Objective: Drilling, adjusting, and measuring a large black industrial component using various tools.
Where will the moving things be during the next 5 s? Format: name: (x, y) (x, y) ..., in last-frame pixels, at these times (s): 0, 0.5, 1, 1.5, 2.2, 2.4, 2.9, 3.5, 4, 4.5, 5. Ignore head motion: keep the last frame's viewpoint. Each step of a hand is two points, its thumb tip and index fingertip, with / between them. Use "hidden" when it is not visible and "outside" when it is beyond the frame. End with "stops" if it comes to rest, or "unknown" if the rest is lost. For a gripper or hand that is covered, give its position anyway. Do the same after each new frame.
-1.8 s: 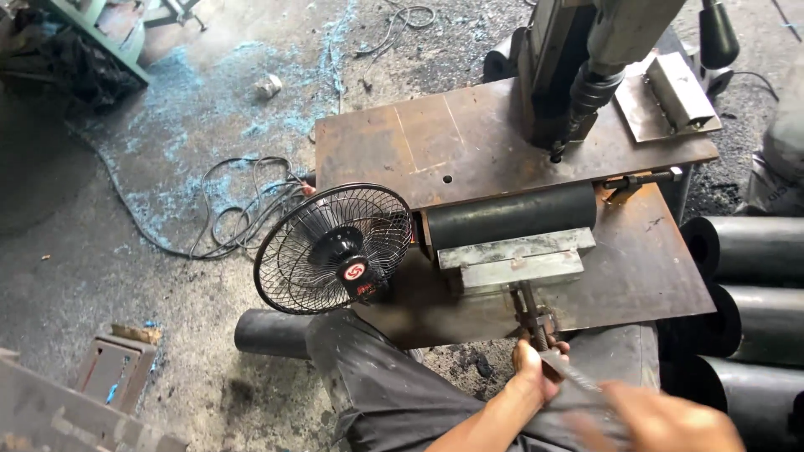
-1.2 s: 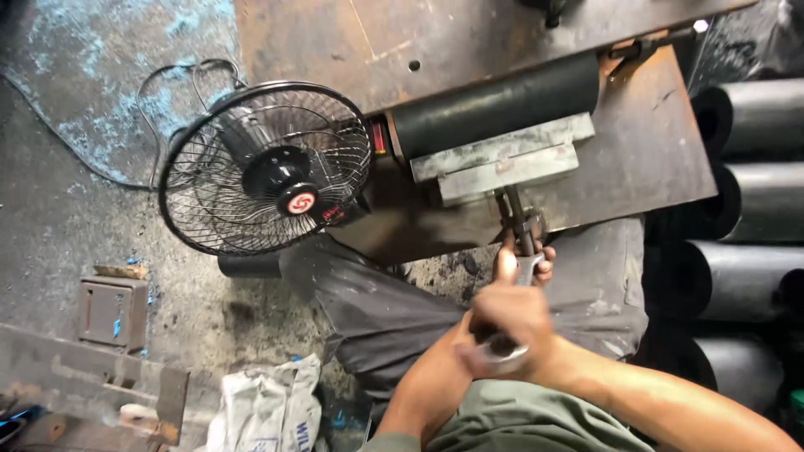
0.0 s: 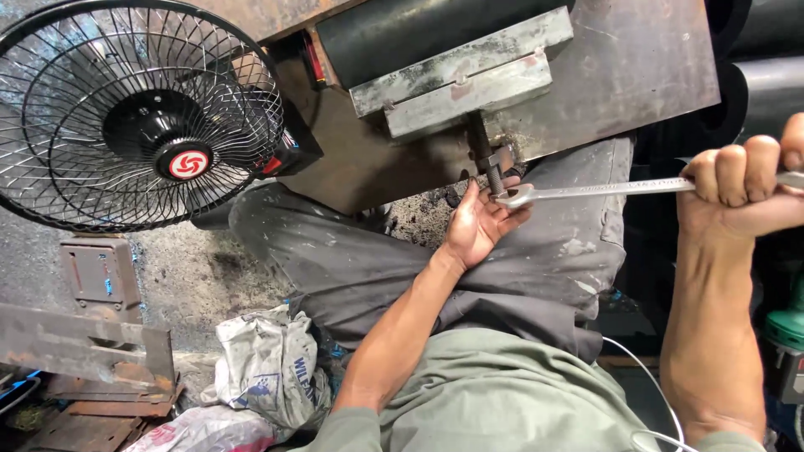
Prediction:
silver combination wrench: (653, 186) (496, 260) (418, 253) (643, 198) (651, 180) (592, 245) (424, 340) (741, 132) (620, 193) (598, 195) (603, 189)
left hand: (471, 178)/(515, 179) (469, 179)/(513, 180) (467, 182)/(508, 185) (473, 182)/(519, 186) (473, 186)/(513, 188) (473, 188)/(511, 188) (467, 179)/(503, 181) (518, 176)/(503, 199) (523, 171)/(509, 196) (512, 180)/(499, 204) (488, 197)/(506, 195)
right hand: outside/(774, 174) (492, 304)/(497, 287) (352, 314)/(347, 304) (739, 193)/(693, 214) outside/(755, 179) (610, 252)/(585, 230) (409, 365)/(363, 339) outside (645, 261)/(642, 256) (602, 254)/(594, 271) (601, 252)/(594, 261)

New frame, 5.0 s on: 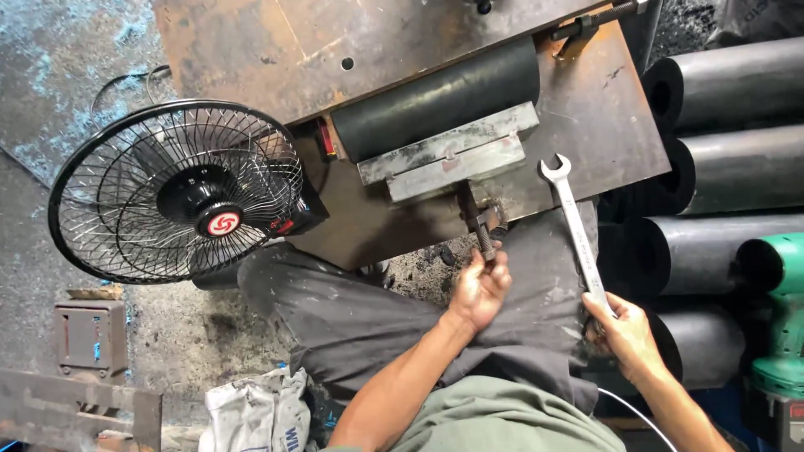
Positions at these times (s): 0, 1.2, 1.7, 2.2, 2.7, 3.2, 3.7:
silver combination wrench: (579, 239) outside hidden hidden hidden hidden outside
left hand: (479, 248)/(496, 245) (471, 244)/(489, 244) (438, 227)/(423, 207) (439, 191)/(439, 126) (441, 192)/(440, 123) (442, 193)/(443, 123) (446, 192)/(444, 132)
right hand: (586, 296)/(582, 305) (626, 31)/(603, 44) (505, 236)/(483, 259) (509, 239)/(481, 251) (505, 247)/(481, 254) (508, 247)/(480, 257) (504, 252)/(489, 253)

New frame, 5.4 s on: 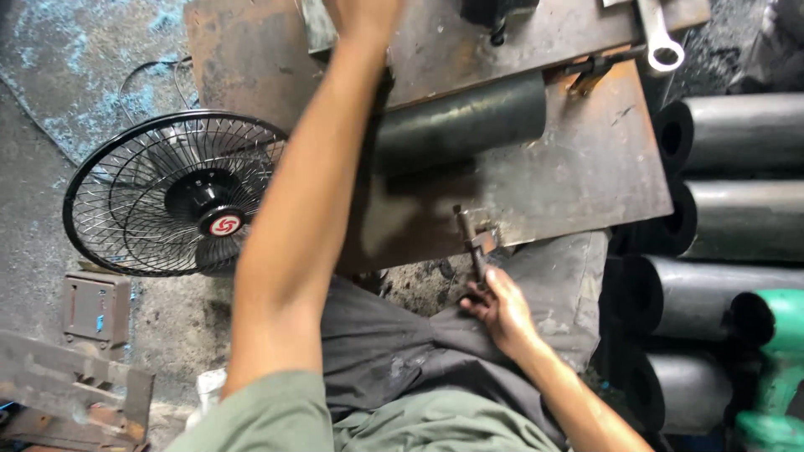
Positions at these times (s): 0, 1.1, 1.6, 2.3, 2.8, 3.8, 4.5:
large black rubber fender: (452, 123) (486, 140) (615, 169) (639, 217) (660, 213) (641, 217) (554, 170)
right hand: (491, 273)/(480, 269) (580, 138)/(597, 132) (722, 199)/(712, 194) (705, 271)/(660, 252) (789, 267)/(746, 261) (686, 247)/(730, 202) outside

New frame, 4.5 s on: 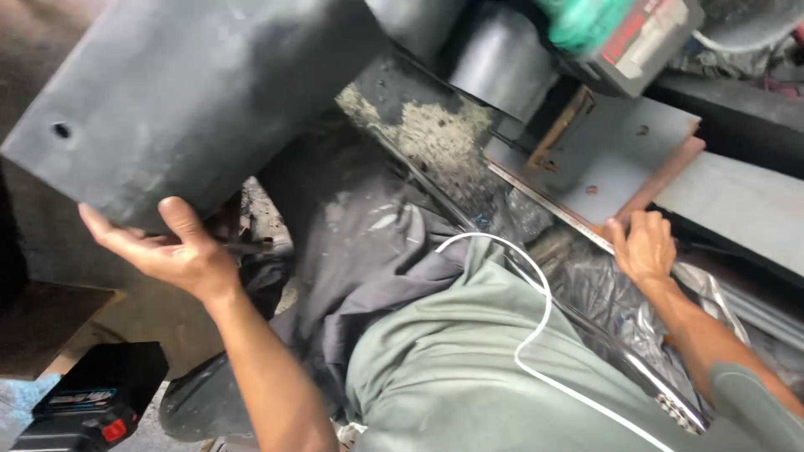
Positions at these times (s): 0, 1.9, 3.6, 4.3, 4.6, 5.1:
large black rubber fender: (195, 94) (270, 59) (251, 58) (332, 47) (322, 48) (271, 37)
measuring tape strip: (609, 245) (345, 7) (211, 46) (300, 32) (292, 31) (282, 17)
left hand: (171, 199)/(91, 205) (108, 150)/(133, 139) (97, 141)/(140, 143) (104, 132)/(144, 135) (102, 130)/(142, 135) (104, 134)/(135, 140)
right hand: (608, 226)/(626, 223) outside unknown

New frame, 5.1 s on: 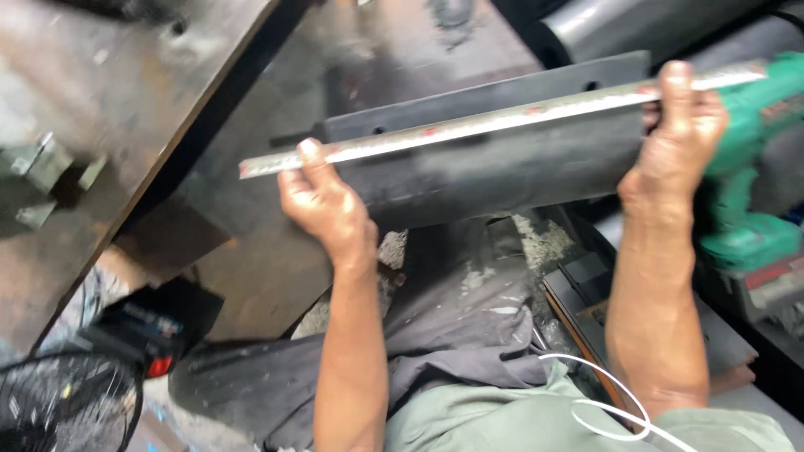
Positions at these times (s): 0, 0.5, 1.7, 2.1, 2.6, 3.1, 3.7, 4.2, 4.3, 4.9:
measuring tape strip: (509, 118) (490, 131) (595, 154) (593, 151) stops
left hand: (305, 144)/(322, 155) (307, 145)/(331, 154) outside/(590, 5) stops
right hand: (677, 66)/(668, 92) (753, 139)/(704, 170) (590, 151)/(604, 167) (588, 146)/(596, 161) (585, 146)/(594, 163) stops

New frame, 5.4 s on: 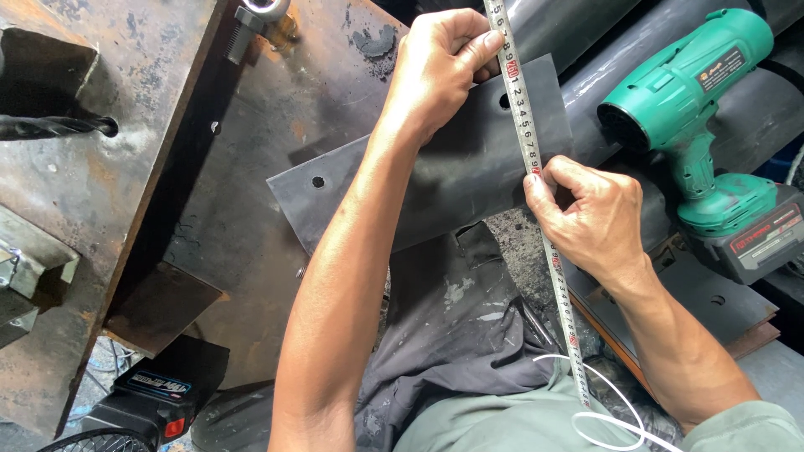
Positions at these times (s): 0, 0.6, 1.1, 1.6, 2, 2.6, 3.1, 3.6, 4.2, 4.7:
measuring tape strip: (535, 176) (537, 176) (583, 201) (358, 246) (353, 233) (363, 232) (359, 235) (360, 233) (359, 233) (556, 231)
left hand: (505, 36)/(504, 41) (502, 38)/(501, 45) (511, 193)/(499, 163) (365, 263)/(388, 272) (363, 265)/(386, 277) (356, 250)/(379, 247) (356, 250)/(379, 247) (357, 249)/(380, 246) (354, 251)/(377, 247) (466, 333)/(471, 315)
right hand: (529, 175)/(542, 190) (530, 176)/(545, 191) (630, 126)/(609, 153) (336, 181)/(350, 177) (299, 116)/(314, 120) (314, 113)/(333, 122) (297, 118)/(319, 127) (306, 116)/(325, 125) (305, 116)/(321, 121) (571, 51)/(570, 60)

